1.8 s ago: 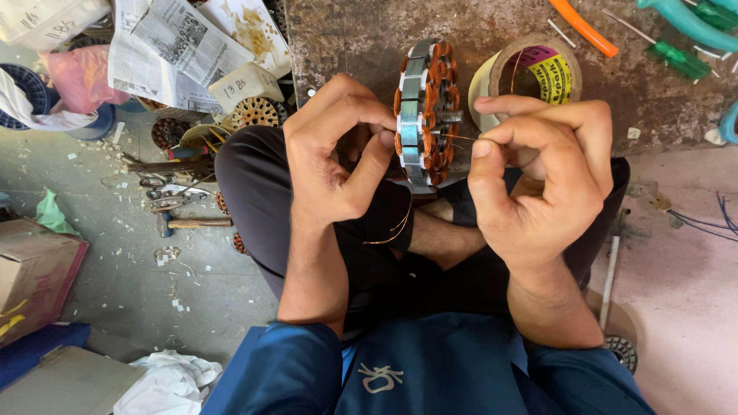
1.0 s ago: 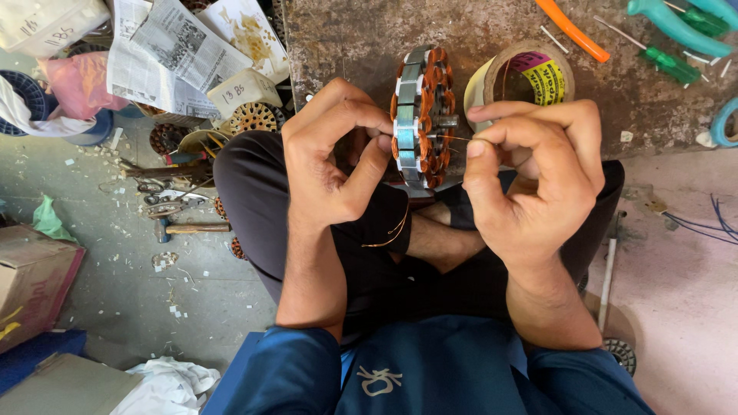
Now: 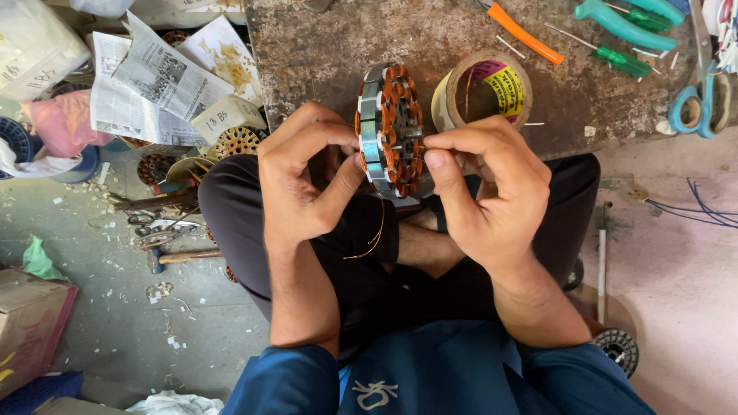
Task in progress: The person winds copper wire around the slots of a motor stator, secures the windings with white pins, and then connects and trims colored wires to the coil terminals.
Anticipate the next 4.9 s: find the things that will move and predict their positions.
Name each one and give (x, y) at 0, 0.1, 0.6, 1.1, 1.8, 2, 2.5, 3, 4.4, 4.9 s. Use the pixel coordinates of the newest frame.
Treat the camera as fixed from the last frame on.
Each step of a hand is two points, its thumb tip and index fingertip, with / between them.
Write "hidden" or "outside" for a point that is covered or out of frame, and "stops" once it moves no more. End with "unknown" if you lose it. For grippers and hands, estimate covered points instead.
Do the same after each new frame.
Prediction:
motor stator with copper coils: (390, 130) (390, 130) (391, 128) (386, 128) (396, 126) (396, 126) (397, 126) (399, 138) (419, 115) (408, 126)
green-handled screwdriver: (609, 55) (609, 55) (609, 55) (609, 55) (609, 55) (609, 55) (609, 55) (609, 55) (609, 55) (635, 55)
short white pin: (534, 124) (534, 124) (534, 124) (534, 124) (534, 124) (534, 121) (531, 159) (415, 130) hidden hidden
thin copper wire: (376, 237) (376, 238) (378, 235) (374, 237) (379, 231) (399, 220) hidden hidden hidden hidden
left hand: (365, 156)/(361, 142) (366, 156)/(362, 142) (293, 140)/(289, 137) (357, 152)/(359, 140) (308, 132)/(298, 122) (411, 250)/(351, 148) (420, 181)/(394, 74) (427, 184)/(406, 97) (435, 182)/(417, 65) (433, 188)/(410, 82)
right hand: (428, 150)/(436, 138) (425, 150)/(430, 140) (423, 156)/(434, 132) (407, 159)/(410, 144) (511, 139)/(529, 129) (535, 126)/(544, 123) (555, 154)/(567, 137) (422, 160)/(458, 104) (632, 221)/(651, 239) (633, 81)/(644, 62)

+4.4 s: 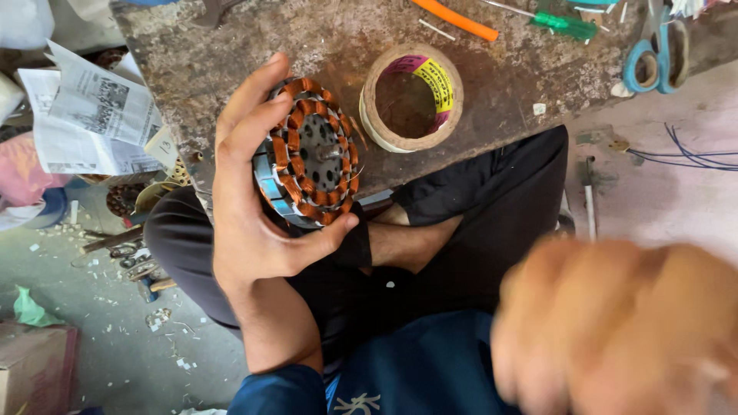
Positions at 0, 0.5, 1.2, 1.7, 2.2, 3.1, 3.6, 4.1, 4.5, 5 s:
motor stator with copper coils: (308, 153) (298, 167) (290, 181) (294, 182) (297, 177) (297, 158) (298, 159) (298, 160) (302, 161) (285, 166)
green-handled screwdriver: (550, 21) (562, 26) (412, 196) (352, 187) (541, 69) (504, 71) stops
short white pin: hidden hidden hidden hidden hidden (378, 252) (319, 179) (311, 181) (315, 178) hidden
thin copper wire: hidden hidden hidden hidden hidden (280, 261) (281, 261) (281, 262) (283, 261) (311, 245)
left hand: (356, 211)/(286, 104) (355, 217)/(281, 124) (352, 226)/(279, 146) (352, 223)/(279, 148) (359, 227)/(284, 145) (264, 188)/(268, 183) (276, 194)/(277, 184) (277, 189)/(278, 184) (261, 182)/(258, 180) (316, 265)/(295, 273)
right hand: (552, 238)/(572, 258) (565, 54)/(572, 33) (418, 204)/(425, 178) (358, 185)/(356, 170) (546, 94)/(554, 75) (390, 231)/(391, 222) (329, 181)/(328, 172) (315, 192)/(316, 181) (343, 157)/(392, 84) (316, 253)/(319, 248)

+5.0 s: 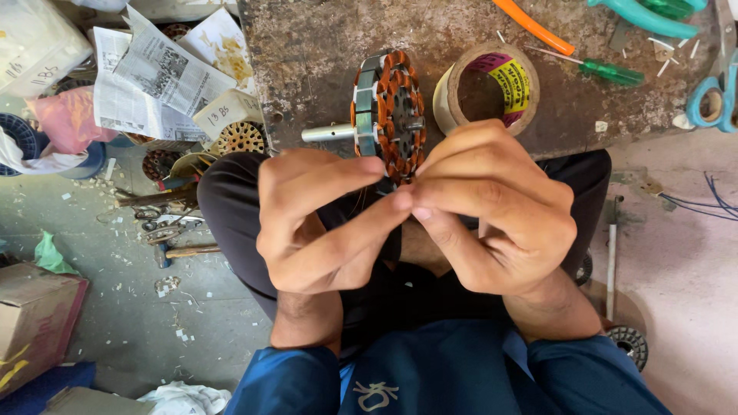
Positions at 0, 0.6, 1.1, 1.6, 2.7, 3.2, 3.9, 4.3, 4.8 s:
thin copper wire: (409, 184) (391, 192) (387, 190) (387, 191) (358, 194) stops
left hand: (409, 205)/(398, 202) (404, 196)/(381, 187) (390, 190)/(374, 182) (372, 180)/(360, 182) (357, 151)/(356, 139) (363, 149)/(360, 137) stops
right hand: (408, 196)/(418, 188) (396, 191)/(403, 172) (386, 186)/(393, 178) (398, 190)/(410, 175) (428, 145)/(440, 140) (408, 141)/(414, 129) (416, 137)/(421, 123) (412, 137)/(415, 126) (401, 137)/(405, 129)

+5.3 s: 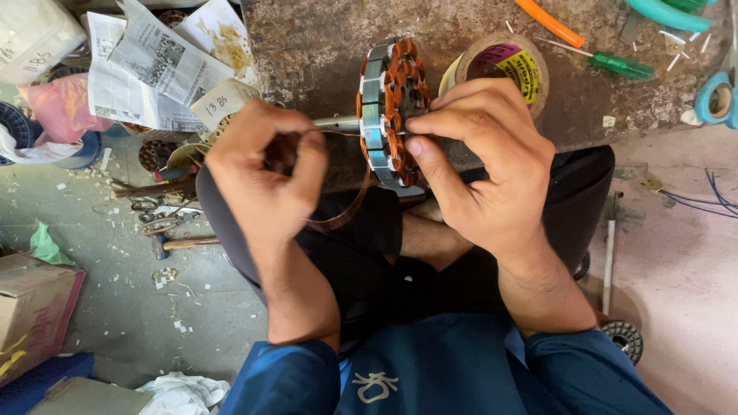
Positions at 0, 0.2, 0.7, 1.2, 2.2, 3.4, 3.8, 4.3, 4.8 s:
thin copper wire: (357, 202) (358, 203) (365, 196) (364, 196) (349, 145) hidden hidden hidden hidden
left hand: (314, 125)/(314, 131) (306, 135)/(292, 114) (361, 138)/(357, 135) (365, 142)/(360, 130) (349, 158)/(332, 152) (370, 165)/(363, 158) (371, 165)/(358, 161) (371, 163)/(364, 159) (376, 172)/(369, 155)
right hand: (409, 136)/(419, 122) (411, 137)/(419, 122) (419, 140)/(438, 120) (410, 156)/(423, 129) (424, 160)/(442, 133) (393, 197)/(425, 115) (389, 197)/(419, 110) (405, 153)/(411, 135) (424, 144)/(433, 135)

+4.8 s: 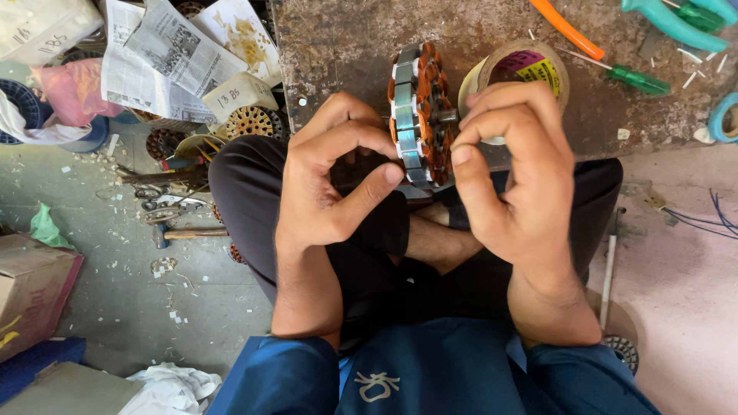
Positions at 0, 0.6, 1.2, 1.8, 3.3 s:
thin copper wire: hidden (392, 147) (394, 178) (389, 175) (443, 201)
left hand: (399, 170)/(393, 153) (385, 147)/(377, 146) (397, 146)/(384, 146) (345, 134)/(333, 141) (444, 213)/(433, 201)
right hand: (451, 144)/(462, 136) (441, 147)/(449, 143) (439, 151)/(445, 147) (451, 154)/(460, 144) (448, 208)/(457, 190)

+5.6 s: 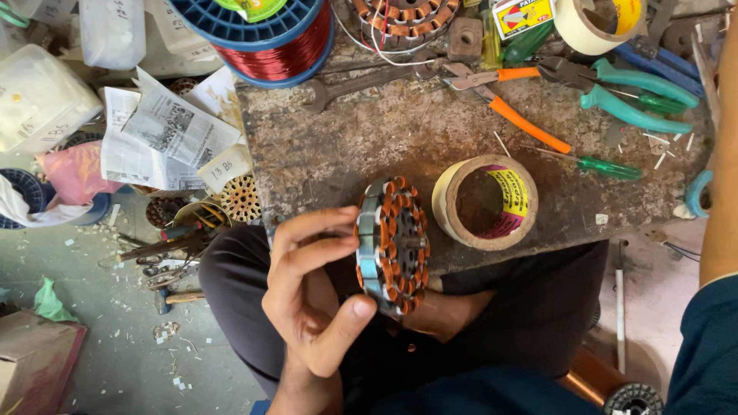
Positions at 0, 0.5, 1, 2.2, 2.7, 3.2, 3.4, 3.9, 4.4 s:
motor stator with copper coils: (392, 246) (392, 269) (391, 290) (386, 296) (391, 289) (391, 295) (390, 324) stops
long white pin: hidden hidden hidden (411, 335) (394, 325) (396, 359) stops
thin copper wire: hidden hidden hidden hidden hidden hidden (418, 374) (403, 390) (406, 386)
left hand: (371, 300)/(350, 248) (365, 298)/(344, 245) (369, 313)/(349, 274) (371, 322)/(347, 289) (372, 317)/(364, 297) (365, 319)/(356, 296) (356, 348)/(332, 317) (412, 397)/(394, 403) (405, 372)/(393, 388)

